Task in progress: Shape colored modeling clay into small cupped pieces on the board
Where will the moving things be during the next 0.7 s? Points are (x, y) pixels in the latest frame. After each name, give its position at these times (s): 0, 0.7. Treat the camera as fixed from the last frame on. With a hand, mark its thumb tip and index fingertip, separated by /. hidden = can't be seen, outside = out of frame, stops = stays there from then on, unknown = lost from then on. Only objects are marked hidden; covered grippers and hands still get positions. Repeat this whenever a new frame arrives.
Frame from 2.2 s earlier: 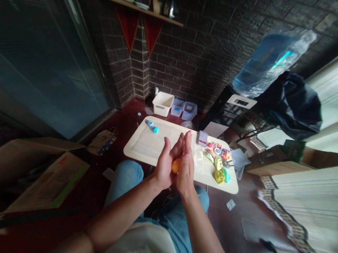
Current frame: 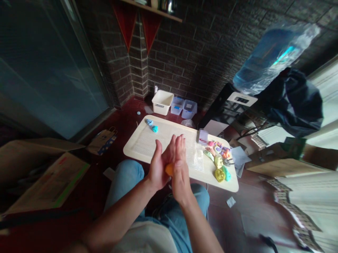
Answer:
left hand: (159, 140)/(178, 134) (173, 149)/(184, 149)
right hand: (178, 160)/(180, 136) (193, 148)/(185, 134)

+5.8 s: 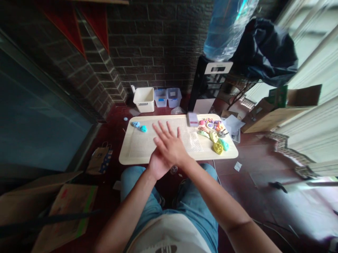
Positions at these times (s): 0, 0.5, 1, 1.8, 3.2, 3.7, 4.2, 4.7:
orange clay ball: hidden hidden hidden (172, 161) (208, 123) stops
turquoise clay lump: (144, 129) (144, 129) (144, 129) (144, 129) (144, 129) (141, 124) (145, 127) (147, 136)
left hand: (160, 142)/(175, 137) (158, 143)/(165, 133) (155, 142)/(166, 133) (167, 152)/(178, 150) (151, 150)/(154, 147) (146, 122)/(144, 121) (140, 120)/(146, 122) (141, 120)/(145, 132)
right hand: (151, 147)/(148, 130) (144, 158)/(140, 143) (145, 161)/(139, 143) (186, 143)/(178, 137) (206, 125)/(209, 123) (201, 139)/(202, 140) (193, 152)/(193, 152) (185, 160)/(183, 162)

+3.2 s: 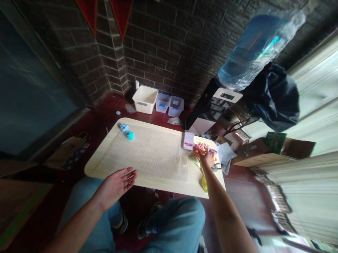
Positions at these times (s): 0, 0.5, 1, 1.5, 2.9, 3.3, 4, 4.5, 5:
turquoise clay lump: (130, 136) (128, 130) (131, 137) (125, 157) (159, 206) (146, 193) (146, 197) (172, 216) (154, 197)
left hand: (127, 174)/(132, 170) (135, 131)/(133, 129) (126, 130)/(134, 134) (124, 137)/(123, 155) (166, 233)/(171, 199) (158, 208)/(152, 197) (132, 180)/(155, 181) (149, 205)/(159, 192) (161, 225)/(163, 190)
right hand: (202, 152)/(205, 151) (192, 172)/(192, 172) (179, 189)/(178, 186) (164, 208)/(162, 204) (175, 184)/(157, 191) (178, 191)/(162, 177) (131, 213)/(137, 190) (173, 191)/(176, 214) (171, 196)/(147, 190)

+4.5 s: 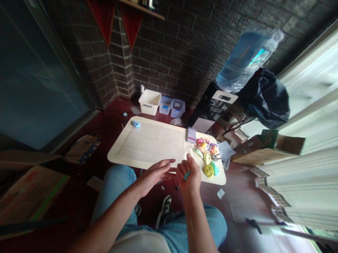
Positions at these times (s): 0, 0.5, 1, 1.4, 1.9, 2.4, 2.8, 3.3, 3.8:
turquoise clay lump: (186, 175) (172, 166) (160, 161) (167, 170) (176, 182) (168, 177) (161, 172) (169, 171) (180, 174)
left hand: (172, 165)/(176, 161) (180, 178)/(180, 157) (169, 161)/(165, 164) (164, 154)/(178, 160) (165, 158)/(176, 158) (180, 174)/(185, 166) (165, 149)/(163, 169) (162, 149)/(180, 154) (166, 155)/(176, 159)
right hand: (188, 155)/(190, 170) (187, 157)/(170, 156) (184, 165)/(172, 167) (161, 168)/(162, 157) (191, 155)/(183, 174) (192, 157)/(177, 150) (191, 164)/(183, 152) (164, 168)/(167, 155) (193, 153)/(179, 168)

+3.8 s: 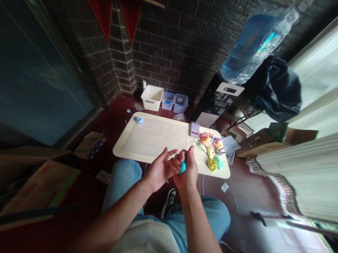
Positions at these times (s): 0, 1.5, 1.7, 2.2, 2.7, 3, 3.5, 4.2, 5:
turquoise clay lump: (183, 166) (179, 145) (177, 145) (179, 150) (176, 146) (174, 145) (174, 145) stops
light blue clay lump: (139, 119) (139, 119) (140, 117) (139, 114) (150, 130) (152, 134) (161, 142) (177, 156) (181, 155)
left hand: (168, 148)/(178, 152) (163, 133)/(164, 134) (145, 114)/(145, 114) (141, 109)/(142, 109) (153, 122)/(154, 120) (157, 121)/(156, 129) (167, 134)/(176, 135) (159, 140)/(162, 142) (179, 163)/(177, 148)
right hand: (195, 145)/(182, 160) (176, 143)/(176, 142) (179, 140)/(177, 141) (178, 149)/(182, 147) (170, 148)/(171, 142) (173, 146)/(175, 141) (174, 141)/(172, 133) (190, 144)/(176, 150) (186, 144)/(182, 147)

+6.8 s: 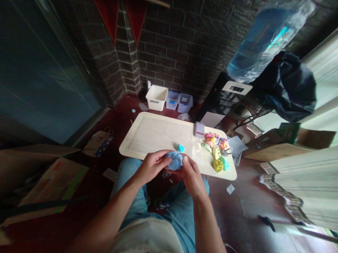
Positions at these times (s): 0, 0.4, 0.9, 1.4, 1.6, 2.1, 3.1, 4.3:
light blue clay lump: (175, 161) (177, 160) (166, 165) (160, 161) (163, 157) (163, 164) (160, 167) (170, 158)
left hand: (172, 159)/(175, 152) (175, 159)/(178, 152) (169, 144)/(175, 157) (162, 139)/(158, 155) (157, 138)/(161, 154) (156, 138)/(169, 154) (160, 140)/(165, 147) (172, 159)/(175, 156)
right hand: (180, 158)/(174, 157) (178, 157)/(176, 155) (168, 161)/(176, 147) (178, 158)/(175, 155) (173, 160)/(170, 153) (165, 165)/(164, 166) (162, 171)/(160, 169) (173, 157)/(173, 167)

